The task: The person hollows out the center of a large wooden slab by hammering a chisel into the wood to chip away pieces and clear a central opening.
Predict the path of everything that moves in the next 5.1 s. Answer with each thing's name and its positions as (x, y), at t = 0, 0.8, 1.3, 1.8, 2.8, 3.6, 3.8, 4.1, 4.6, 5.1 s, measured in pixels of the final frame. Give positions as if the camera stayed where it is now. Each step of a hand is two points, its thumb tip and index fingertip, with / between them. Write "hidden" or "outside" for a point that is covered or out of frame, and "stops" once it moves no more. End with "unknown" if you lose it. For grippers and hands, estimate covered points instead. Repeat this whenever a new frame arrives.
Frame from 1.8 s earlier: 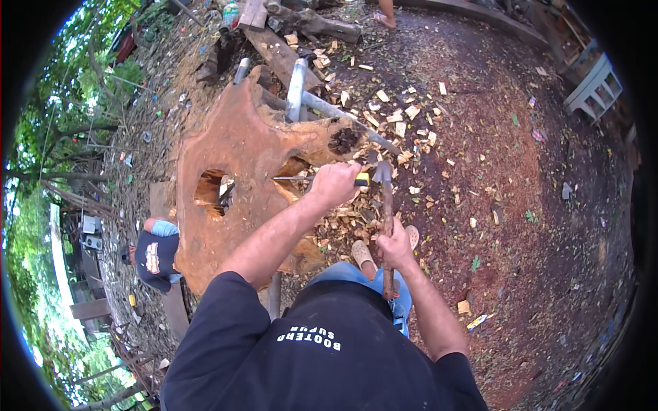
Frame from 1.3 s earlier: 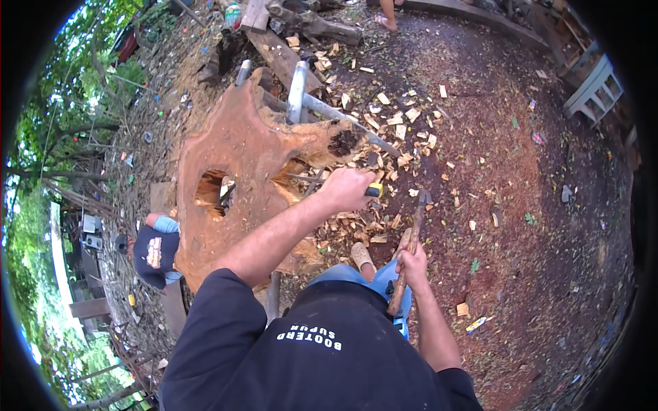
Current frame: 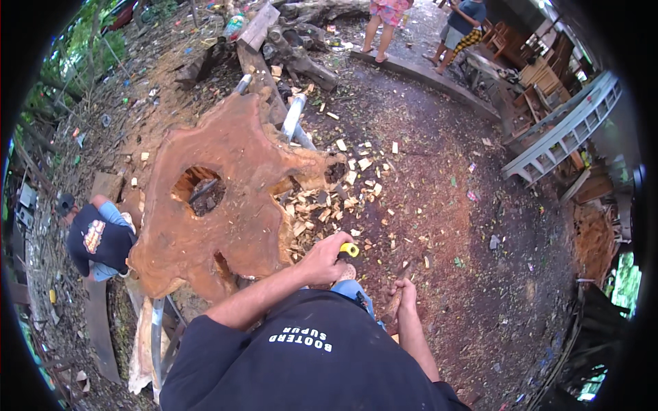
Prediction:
chisel with yellow and black handle: (341, 252) (367, 242) (362, 220) (364, 206) (361, 204) (361, 200) (360, 200) (358, 198) stops
wooden-handled hammer: (398, 294) (424, 281) (431, 268) (427, 289) (392, 257) (432, 249) (394, 251) (433, 250) (433, 254) (427, 254)
left hand: (341, 258)/(349, 243) (382, 248)/(383, 233) (377, 237)/(380, 229) (383, 216)/(381, 213) (380, 214)/(377, 211) (380, 208)/(379, 205) (379, 204)/(377, 201) (378, 206)/(376, 202) (376, 207)/(375, 204) (375, 201)/(372, 198)
right hand: (399, 278)/(397, 280) (421, 263)/(420, 265) (425, 260)/(425, 262) (423, 276)/(423, 279) (388, 253)/(388, 248) (430, 240)/(430, 238) (391, 245)/(391, 243) (431, 241)/(431, 242) (433, 246)/(432, 246) (422, 244)/(422, 241)

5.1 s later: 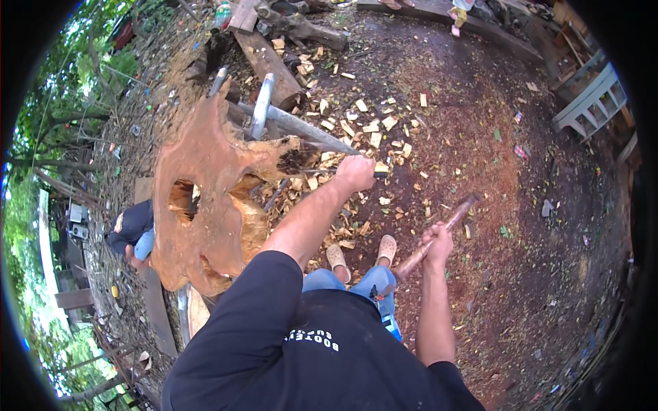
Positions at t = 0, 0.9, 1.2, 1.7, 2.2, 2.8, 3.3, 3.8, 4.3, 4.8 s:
chisel with yellow and black handle: (343, 173) (340, 178) (340, 179) (337, 178) (333, 184) (351, 210) (341, 176) (338, 177) (336, 179) (335, 183)
wooden-handled hammer: (436, 237) (377, 231) (420, 243) (394, 243) (369, 243) (407, 257) (409, 262) (399, 250) (401, 249) (404, 259)
left hand: (368, 175)/(366, 170) (367, 184)/(363, 176) (367, 183)/(366, 179) (365, 186)/(364, 178) (354, 190)/(355, 187) (376, 223)/(376, 211) (373, 185)/(376, 180) (371, 187)/(373, 181) (367, 187)/(370, 181) (362, 196)/(360, 187)
right hand: (429, 224)/(430, 220) (370, 230)/(372, 224) (408, 231)/(414, 229) (392, 230)/(396, 227) (363, 239)/(366, 234) (403, 247)/(402, 247) (407, 252)/(406, 250) (395, 238)/(398, 233) (396, 240)/(401, 236) (399, 252)/(402, 247)

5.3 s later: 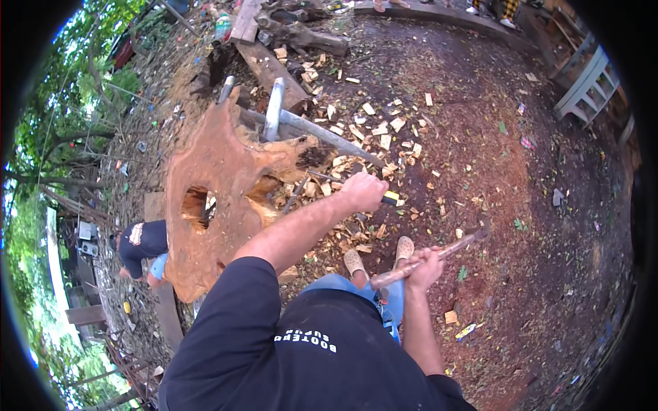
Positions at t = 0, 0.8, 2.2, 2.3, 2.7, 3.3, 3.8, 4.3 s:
chisel with yellow and black handle: (352, 185) (354, 183) (356, 199) (357, 192) (358, 189) (358, 180) (355, 183) (350, 187)
wooden-handled hammer: (430, 258) (386, 254) (425, 269) (427, 270) (397, 258) (407, 265) (404, 251) (405, 257)
left hand: (377, 196)/(376, 189) (379, 194)/(377, 186) (378, 213)/(376, 203) (376, 207)/(376, 197) (379, 203)/(377, 193) (381, 187)/(379, 177) (378, 190)/(375, 181) (373, 200)/(369, 191)
right hand: (428, 246)/(431, 242) (379, 249)/(382, 244) (427, 258)/(428, 255) (427, 259)/(429, 256) (392, 249)/(398, 245) (405, 255)/(409, 251) (398, 244)/(402, 238) (400, 249)/(405, 243)

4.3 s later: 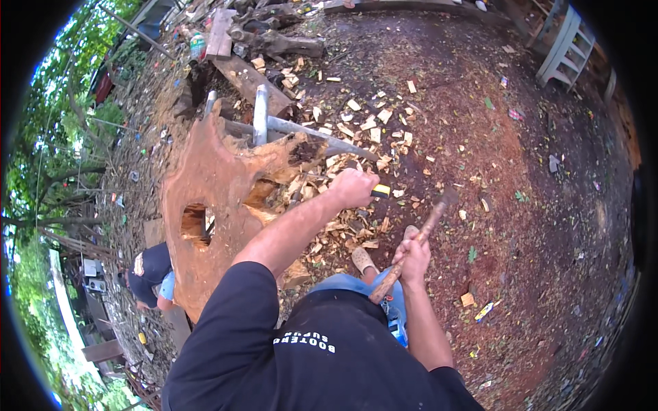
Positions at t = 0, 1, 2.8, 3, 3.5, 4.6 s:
chisel with yellow and black handle: (347, 184) (345, 183) (340, 196) (336, 190) (334, 183) (335, 178)
wooden-handled hammer: (414, 246) (362, 248) (413, 261) (417, 262) (356, 247) (370, 245)
left hand: (373, 193)/(367, 184) (370, 189)/(364, 178) (365, 212)/(365, 201) (360, 205)/(360, 197) (359, 198)/(356, 188) (360, 183)/(357, 176)
right hand: (408, 237)/(412, 232) (352, 246)/(356, 240) (409, 252)/(412, 246) (413, 253)/(416, 246) (345, 249)/(351, 241) (361, 244)/(363, 235)

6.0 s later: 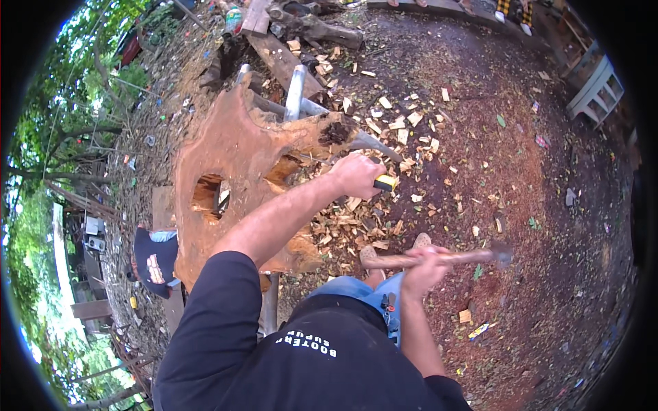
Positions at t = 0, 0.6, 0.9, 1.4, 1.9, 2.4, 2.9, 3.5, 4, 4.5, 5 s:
chisel with yellow and black handle: (352, 173) (373, 196) (368, 180) (369, 177) (366, 173) (364, 172) (359, 170) (351, 171) (344, 172) (344, 170) (348, 180)
wooden-handled hammer: (437, 258) (430, 265) (435, 263) (376, 246) (381, 245) (383, 239) (377, 241) (381, 239) (371, 241) (378, 232) (419, 263)
left hand: (374, 185)/(372, 175) (396, 212)/(396, 203) (390, 194)/(390, 182) (392, 192)/(389, 181) (391, 189)/(386, 178) (388, 186)/(381, 175) (385, 186)/(379, 175) (373, 180)/(369, 171) (367, 183)/(364, 173) (369, 180)/(365, 170) (371, 195)/(372, 185)
right hand: (426, 246)/(435, 243) (426, 258)/(429, 252) (431, 258)/(434, 253) (365, 244)/(371, 238) (373, 244)/(379, 238) (373, 238)/(375, 233) (367, 237)/(369, 231) (372, 237)/(376, 232) (361, 239)/(365, 232) (366, 230)/(370, 224) (414, 256)/(417, 251)

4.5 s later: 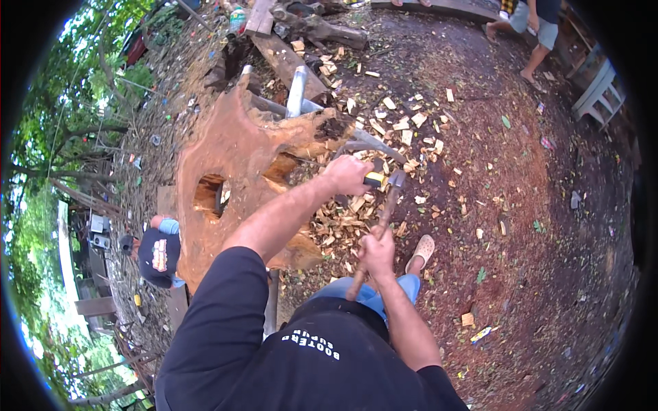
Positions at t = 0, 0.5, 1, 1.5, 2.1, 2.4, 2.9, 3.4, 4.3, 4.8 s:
chisel with yellow and black handle: (343, 173) (347, 182) (349, 184) (348, 179) (350, 177) (343, 176) (344, 173) (340, 168) (337, 138) (349, 182)
wooden-handled hammer: (377, 235) (418, 266) (412, 265) (400, 263) (369, 250) (395, 256) (384, 249) (374, 231) (416, 239) (426, 262)
left hand: (369, 182)/(364, 173) (370, 197)/(371, 188) (369, 196)/(367, 189) (368, 194)/(367, 184) (369, 191)/(367, 182) (364, 190)/(362, 180) (366, 187)/(362, 178) (362, 177)/(359, 168) (363, 123)/(355, 125) (369, 192)/(369, 185)
right hand: (365, 233)/(369, 227) (414, 259)/(417, 254) (403, 258)/(408, 252) (382, 250)/(389, 246) (357, 241)/(364, 238) (384, 249)/(392, 244) (367, 241)/(374, 235) (366, 232)/(370, 225) (405, 238)/(409, 233) (419, 257)/(422, 251)

